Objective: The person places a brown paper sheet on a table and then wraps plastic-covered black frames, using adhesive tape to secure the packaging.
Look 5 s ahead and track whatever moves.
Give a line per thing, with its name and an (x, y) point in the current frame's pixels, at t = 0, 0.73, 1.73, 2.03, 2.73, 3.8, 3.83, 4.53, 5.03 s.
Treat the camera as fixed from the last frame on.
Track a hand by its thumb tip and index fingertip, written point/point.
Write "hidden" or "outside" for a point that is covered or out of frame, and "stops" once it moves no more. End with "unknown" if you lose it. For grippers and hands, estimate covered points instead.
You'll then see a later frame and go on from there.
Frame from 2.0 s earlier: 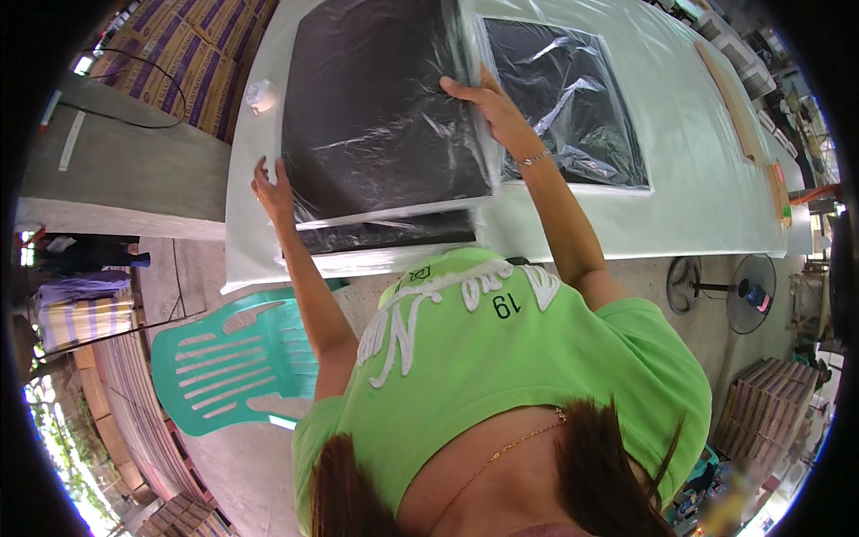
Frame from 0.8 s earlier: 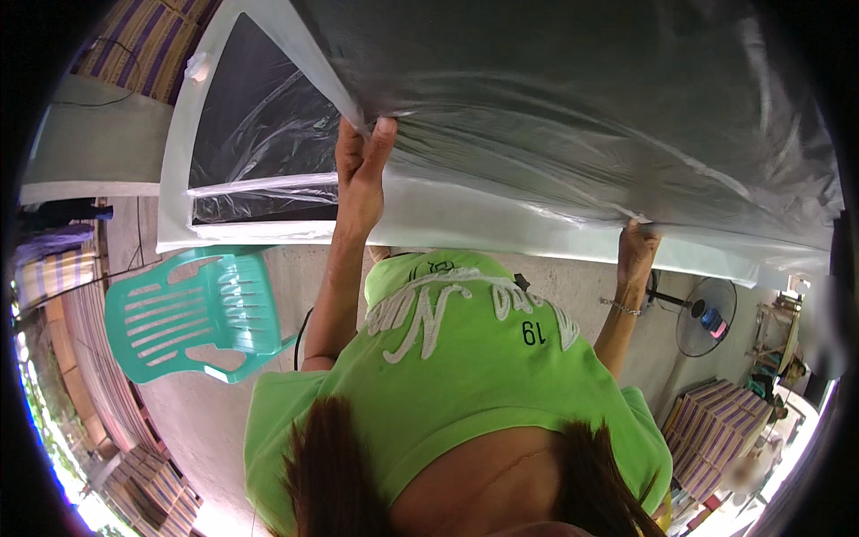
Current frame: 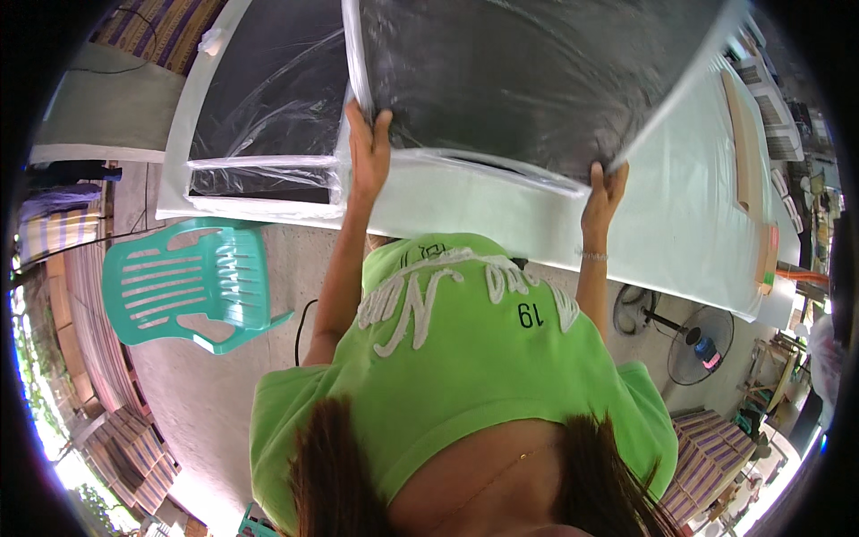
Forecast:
plastic-wrapped black panel: (517, 74) (502, 78) (477, 74) (461, 77) (288, 103) stops
left hand: (388, 113)/(365, 96) (409, 112)/(383, 88) (383, 140)/(398, 112) (389, 135)/(397, 106) (320, 170)/(356, 143) (322, 161)/(328, 152) (322, 162)/(328, 153) (321, 150)/(323, 143) (316, 143)/(317, 136)
right hand: (596, 165)/(608, 152) (566, 160)/(586, 150) (573, 191)/(571, 152) (542, 176)/(557, 136) (376, 167)/(381, 149) (370, 179)/(372, 160) (371, 179)/(371, 160) (352, 167)/(352, 163) (355, 164)/(353, 158)

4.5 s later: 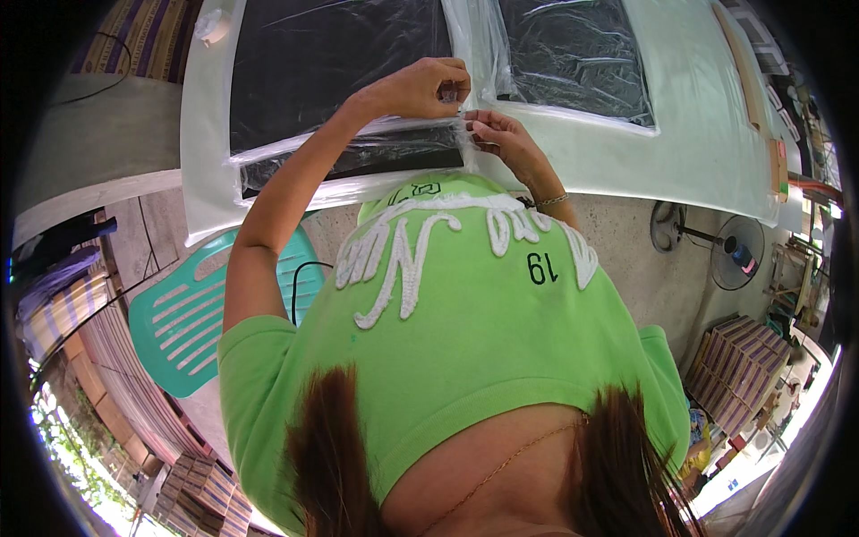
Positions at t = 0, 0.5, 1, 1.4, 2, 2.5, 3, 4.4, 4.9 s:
plastic-wrapped black panel: (338, 56) (339, 55) (338, 53) (338, 52) (341, 39) (397, 25) (642, 57) (685, 93) (632, 64)
left hand: (457, 106)/(455, 99) (455, 98)/(454, 90) (458, 95)/(456, 88) (458, 96)/(458, 86) (334, 28)/(325, 18) (218, 20)/(228, 11) (538, 25)/outside (586, 70)/(556, 34) (514, 110)/(494, 89)
right hand: (476, 125)/(466, 121) (477, 121)/(465, 116) (481, 114)/(466, 106) (477, 81)/(456, 84) (408, 7)/(424, 2) (551, 10)/outside (728, 148)/(737, 136) (744, 165)/(737, 161) (650, 154)/(659, 145)

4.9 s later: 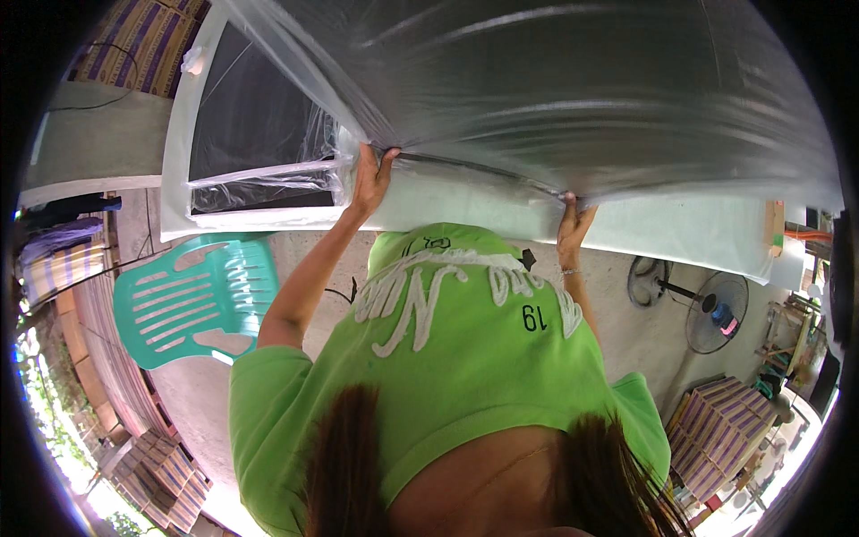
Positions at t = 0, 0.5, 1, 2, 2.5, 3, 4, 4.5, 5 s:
plastic-wrapped black panel: (537, 87) (497, 50) (489, 64) (481, 57) (468, 68) (405, 81) stops
left hand: (394, 150)/(377, 131) (397, 74)/(379, 61) (404, 104)/(372, 90) (386, 147)/(393, 102) (389, 142)/(394, 102) (310, 166)/(312, 139) (290, 144)/(293, 137) stops
right hand: (570, 193)/(588, 182) (598, 107)/(602, 105) (565, 128)/(585, 126) (568, 171)/(571, 129) (570, 163)/(573, 122) (404, 176)/(406, 145) (347, 171)/(349, 157) stops

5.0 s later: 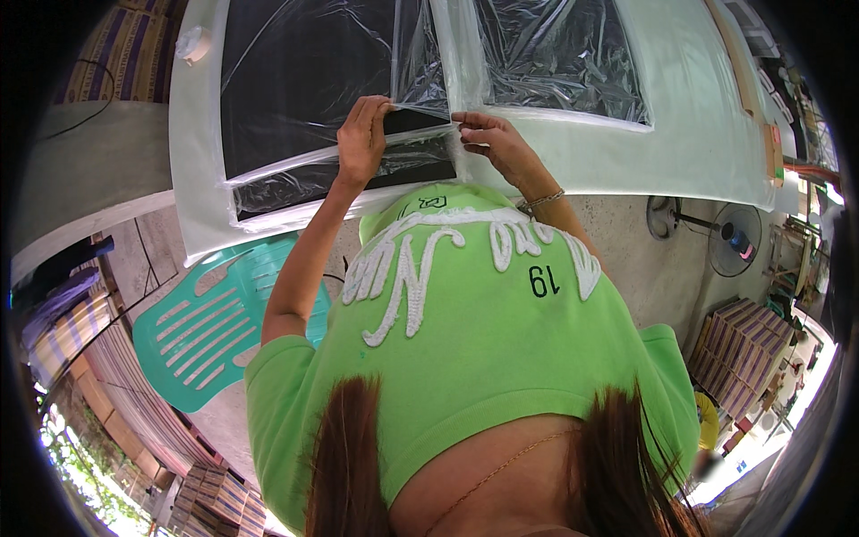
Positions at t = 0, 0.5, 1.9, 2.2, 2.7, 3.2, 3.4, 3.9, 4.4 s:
plastic-wrapped black panel: (330, 67) (331, 68) (325, 54) (317, 54) (379, 59) (667, 63) (686, 75) (642, 40) (569, 20)
left hand: (384, 107)/(387, 103) (375, 103)/(380, 101) (365, 93)/(369, 94) (352, 93)/(362, 92) (235, 37)/(226, 41) (586, 31)/outside (602, 75)/(576, 43) (518, 118)/(493, 95) (501, 25)/(479, 13)
right hand: (465, 133)/(452, 120) (465, 127)/(449, 113) (415, 39)/(427, 56) (401, 15)/(410, 23) outside (714, 165)/(727, 151) (696, 172)/(705, 170) (656, 148)/(661, 136) (652, 74)/(650, 67)

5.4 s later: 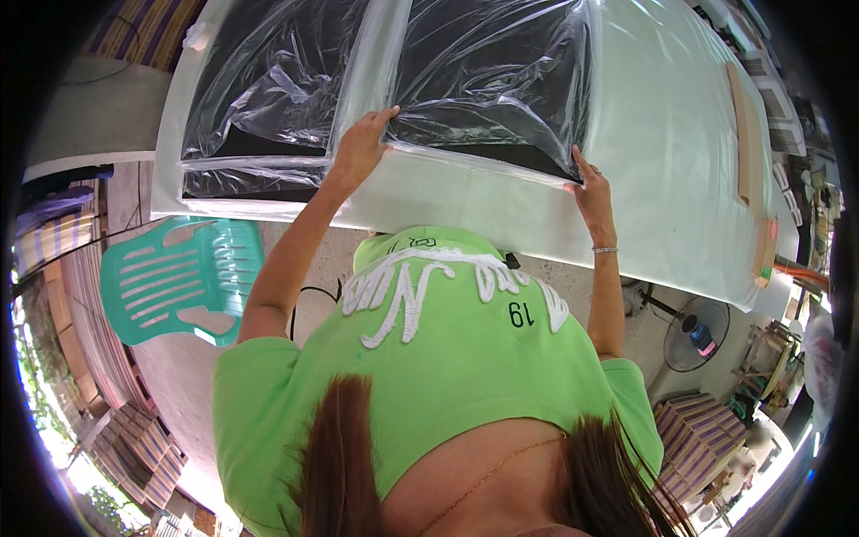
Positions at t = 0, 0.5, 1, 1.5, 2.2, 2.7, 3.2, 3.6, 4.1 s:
plastic-wrapped black panel: (494, 78) (480, 75) (433, 91) stops
left hand: (389, 148)/(395, 109) (385, 144)/(395, 110) (306, 162)/(306, 131) (306, 163)/(310, 137) (305, 165)/(342, 156) (309, 159)/(344, 142) (306, 161)/(348, 146) stops
right hand: (569, 186)/(577, 146) (567, 183)/(577, 143) (382, 183)/(381, 162) (336, 165)/(348, 153) (339, 171)/(344, 157) (343, 167)/(345, 155) (348, 168)/(354, 155) stops

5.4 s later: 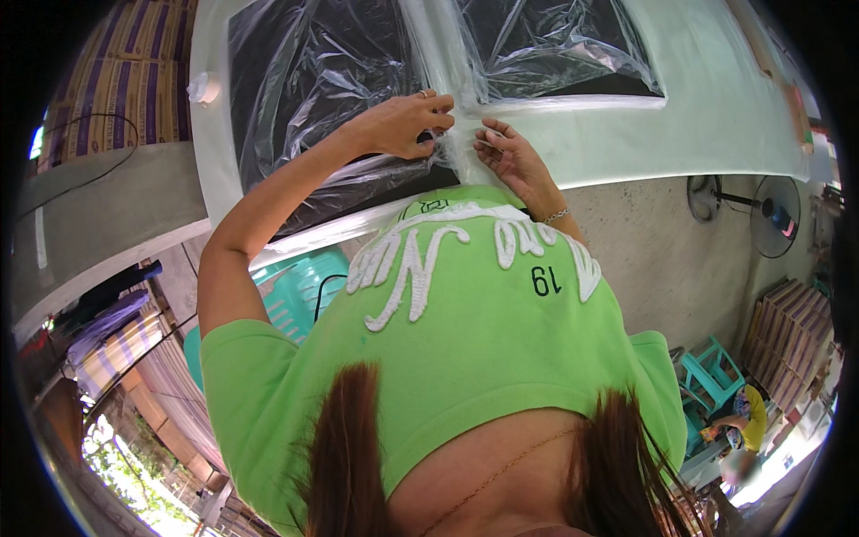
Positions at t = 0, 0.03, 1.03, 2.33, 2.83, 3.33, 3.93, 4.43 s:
left hand: (431, 143)/(442, 129) (430, 141)/(440, 128) (416, 122)/(435, 108) (429, 119)/(441, 119) (426, 120)/(446, 121) (427, 121)/(447, 121) (428, 118)/(443, 119) (401, 102)/(421, 98)

